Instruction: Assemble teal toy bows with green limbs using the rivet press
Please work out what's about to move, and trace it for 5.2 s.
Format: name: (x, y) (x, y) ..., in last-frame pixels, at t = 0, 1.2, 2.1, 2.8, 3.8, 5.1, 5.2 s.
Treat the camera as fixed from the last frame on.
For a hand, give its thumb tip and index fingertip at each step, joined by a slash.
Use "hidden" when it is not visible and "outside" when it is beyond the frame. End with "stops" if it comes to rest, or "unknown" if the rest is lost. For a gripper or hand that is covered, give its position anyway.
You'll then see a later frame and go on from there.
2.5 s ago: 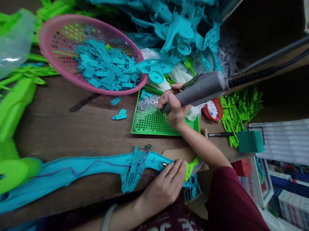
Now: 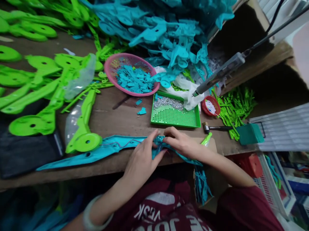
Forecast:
left hand: (161, 148)/(159, 133) (158, 151)/(163, 145) (158, 151)/(161, 146) (160, 148)/(161, 151) (167, 148)/(166, 148) (162, 143)/(165, 145) (162, 144)/(165, 146)
right hand: (167, 145)/(163, 146) (162, 138)/(165, 141) (163, 141)/(161, 142) (169, 158)/(168, 146) (172, 152)/(168, 151) (175, 145)/(171, 147) (175, 145)/(171, 147)

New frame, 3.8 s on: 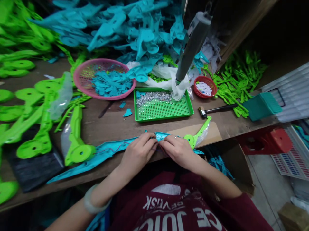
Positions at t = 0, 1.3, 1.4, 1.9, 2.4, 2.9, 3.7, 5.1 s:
left hand: (156, 143)/(157, 143) (153, 140)/(158, 141) (153, 140)/(158, 141) (153, 142)/(159, 140) (153, 142)/(159, 140) (153, 142)/(160, 140) (153, 142)/(160, 141) (150, 144)/(158, 144)
right hand: (163, 146)/(160, 146) (167, 139)/(164, 141) (167, 139)/(164, 142) (167, 140)/(161, 140) (168, 137)/(162, 139) (167, 148)/(163, 145) (165, 153)/(160, 146) (177, 146)/(174, 147)

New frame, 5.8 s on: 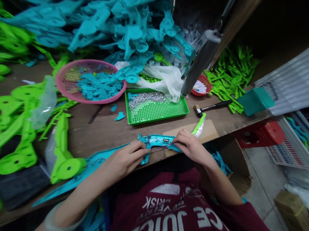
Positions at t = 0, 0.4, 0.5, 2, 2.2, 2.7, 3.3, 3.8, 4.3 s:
left hand: (142, 154)/(150, 153) (142, 152)/(149, 149) (150, 153)/(155, 148) (164, 149)/(163, 152) (166, 146)/(163, 150) (168, 150)/(166, 151) (168, 147)/(168, 149) stops

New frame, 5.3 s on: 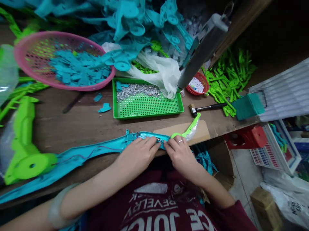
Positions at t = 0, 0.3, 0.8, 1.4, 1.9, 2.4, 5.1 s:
teal bow half with wiring: (129, 141) (129, 142) (122, 145) (128, 141) (127, 146) (126, 144) (129, 150)
left hand: (155, 147)/(158, 146) (149, 150)/(154, 146) (131, 160)/(139, 150) (128, 149)/(137, 146) (134, 158)/(136, 146) (136, 158)/(138, 155) (90, 202)/(88, 190)
right hand: (167, 149)/(163, 144) (168, 155)/(166, 152) (140, 145)/(145, 143) (148, 148)/(146, 145) (134, 142)/(138, 141) (144, 144)/(142, 142) (143, 66)/(141, 70)

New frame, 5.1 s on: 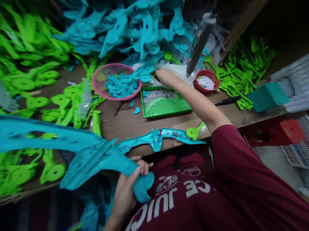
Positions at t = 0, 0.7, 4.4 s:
teal bow cover half: (89, 154) (31, 109) hidden
left hand: (139, 164)/(136, 160) (105, 126)/(115, 130) unknown
right hand: (159, 74)/(157, 77) (161, 72)/(156, 72) (155, 164)/(152, 151)

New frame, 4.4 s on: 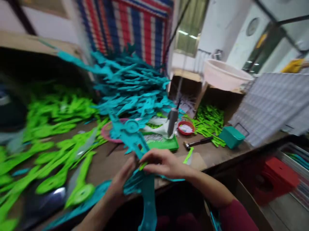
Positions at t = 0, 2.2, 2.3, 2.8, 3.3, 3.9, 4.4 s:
teal bow cover half: hidden (135, 175) (136, 175) (138, 177) (145, 175) (149, 170) (154, 165)
right hand: (141, 169)/(140, 162) (149, 173)/(135, 166) (148, 170)/(134, 166) (152, 177)/(145, 167) (155, 176)/(155, 166) (183, 169)/(180, 170) (181, 169)/(177, 169)

